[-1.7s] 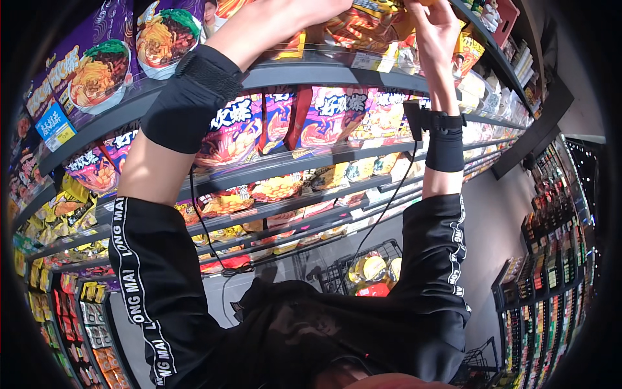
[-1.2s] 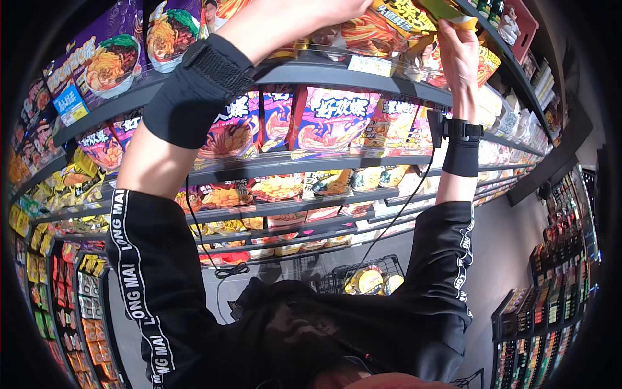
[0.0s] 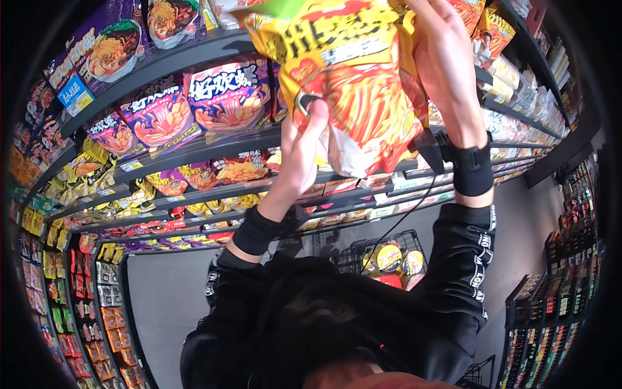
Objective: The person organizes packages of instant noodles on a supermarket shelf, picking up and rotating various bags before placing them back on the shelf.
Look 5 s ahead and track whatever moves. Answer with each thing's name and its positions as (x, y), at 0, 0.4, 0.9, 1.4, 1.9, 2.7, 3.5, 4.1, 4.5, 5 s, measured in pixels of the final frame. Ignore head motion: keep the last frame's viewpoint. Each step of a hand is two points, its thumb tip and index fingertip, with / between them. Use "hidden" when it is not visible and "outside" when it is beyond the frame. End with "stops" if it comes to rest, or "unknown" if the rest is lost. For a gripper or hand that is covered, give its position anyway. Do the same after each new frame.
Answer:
yellow noodle bag with green top: (348, 86) (311, 139) (327, 189) (324, 198) (303, 192) (338, 190) hidden hidden (311, 205) (274, 218)
left hand: (319, 103)/(327, 93) (276, 164)/(294, 152) (307, 192)/(309, 182) (313, 211)/(321, 205) unknown
right hand: outside (350, 181)/(349, 139) (350, 223)/(352, 180) (343, 215)/(344, 185) (305, 272)/(327, 218) (337, 268)/(347, 230) (410, 255)/(410, 240) (393, 260)/(391, 243) (344, 259)/(359, 233) (302, 269)/(316, 244)

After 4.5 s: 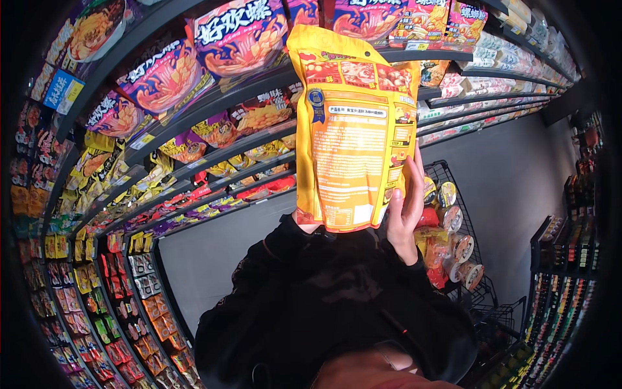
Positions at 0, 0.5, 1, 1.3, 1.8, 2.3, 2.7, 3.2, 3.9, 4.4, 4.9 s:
yellow noodle bag with green top: (354, 131) (312, 154) (319, 175) (323, 181) (343, 166) (370, 168) (404, 147) (424, 135) (462, 110) (480, 46) outside
right hand: (399, 187)/(410, 156) (355, 204)/(366, 174) (387, 148)/(377, 135) (382, 138)/(374, 129) (410, 124)/(398, 117) (439, 134)/(428, 127) (466, 112)/(458, 105) (479, 97)/(472, 90) (518, 106)/(503, 76) (486, 109)/(495, 78) outside

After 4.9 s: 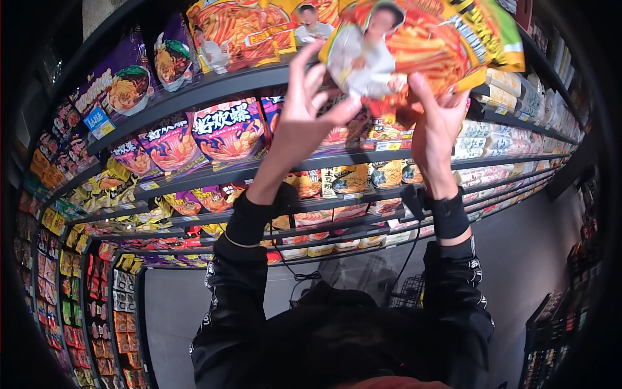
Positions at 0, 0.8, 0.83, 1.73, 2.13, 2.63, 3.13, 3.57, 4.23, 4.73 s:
yellow noodle bag with green top: (416, 49) outside outside (326, 8) (322, 15) (327, 12) (326, 9) (317, 9) (313, 13) (308, 9)
yellow noodle bag: (233, 34) (233, 34) (233, 34) (233, 34) (233, 34) (233, 34) (224, 25) (219, 32) (206, 30) (221, 33)
left hand: (358, 103)/(325, 48) (325, 0)/outside (328, 1)/outside (308, 4)/outside (306, 13)/outside (330, 4)/outside outside outside outside outside
right hand: (420, 76)/(451, 58) (350, 15)/outside (348, 16)/outside (338, 23)/outside (344, 32)/outside (365, 9)/outside outside (339, 5)/outside outside (322, 18)/outside

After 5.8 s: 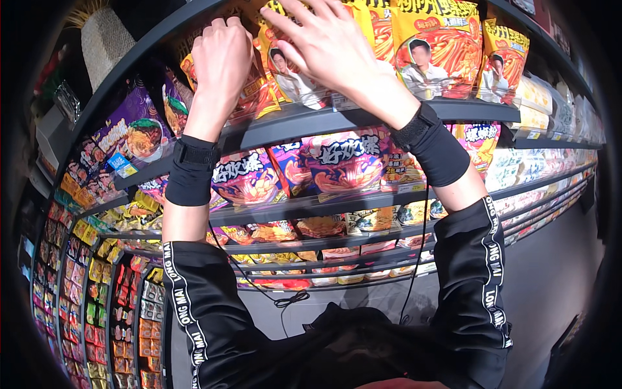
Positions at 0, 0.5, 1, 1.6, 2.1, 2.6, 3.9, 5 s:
pink and blue noodle bag: (403, 160) (403, 160) (403, 160) (403, 160) (403, 160) (403, 160) (403, 160) (465, 143)
left hand: (243, 30)/(232, 31) (232, 32)/(221, 40) (251, 26)/(239, 27) (273, 35)/(265, 27) (340, 245)/(337, 233) (336, 299)/(334, 286) (397, 186)/(395, 167) (414, 151)/(409, 128)
right hand: (291, 42)/(280, 4) (288, 37)/(278, 7) (282, 34)/(274, 3) (379, 75)/(366, 32) (400, 229)/(408, 206) (384, 289)/(387, 271) (438, 174)/(451, 157) (440, 156)/(442, 156)

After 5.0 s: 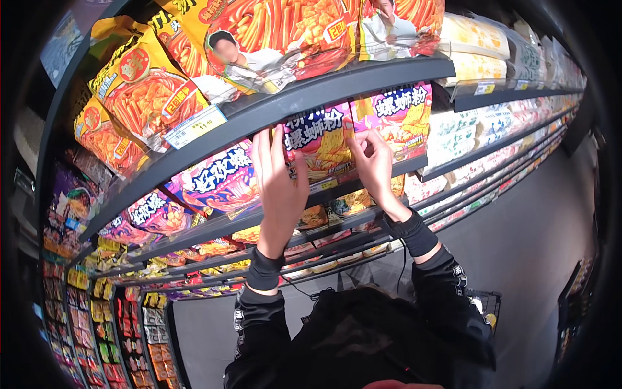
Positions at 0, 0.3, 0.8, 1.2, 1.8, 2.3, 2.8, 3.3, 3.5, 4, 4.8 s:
pink and blue noodle bag: (319, 144) (324, 140) (316, 145) (315, 146) (326, 155) (307, 203) (326, 239) (358, 188) (361, 185) (380, 186) (380, 194)
left hand: (296, 153)/(281, 130) (291, 146)/(274, 123) (266, 155)/(243, 136) (264, 159)/(254, 151) (257, 160)/(252, 163) (220, 184)/(218, 166) (284, 170)/(300, 168) (361, 238)/(325, 207) (361, 230)/(331, 202) (350, 213)/(336, 192) (344, 226)/(330, 202)
right hand: (350, 143)/(354, 141) (354, 149)/(360, 149) (360, 158)/(364, 159) (363, 165)/(365, 164) (349, 173)/(358, 145) (359, 255)/(348, 193) (360, 239)/(337, 244) (400, 231)/(386, 214) (410, 232)/(394, 216) (418, 230)/(400, 215) (415, 234)/(403, 217)

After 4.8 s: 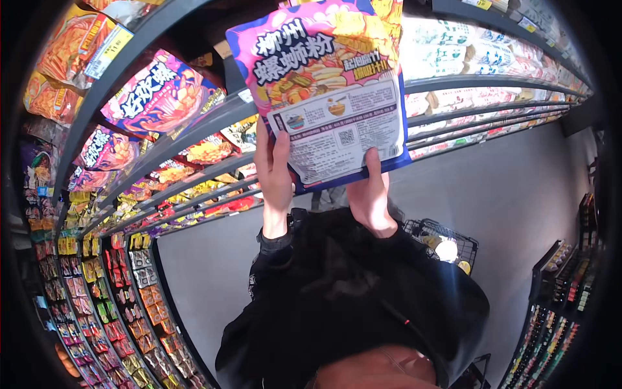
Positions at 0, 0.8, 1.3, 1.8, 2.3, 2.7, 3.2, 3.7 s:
left hand: (281, 132)/(269, 106) (283, 126)/(268, 101) (285, 131)/(268, 104) (318, 145)/(289, 106) (319, 152)/(283, 108) (320, 149)/(285, 108) (326, 159)/(287, 109) (320, 145)/(288, 107)

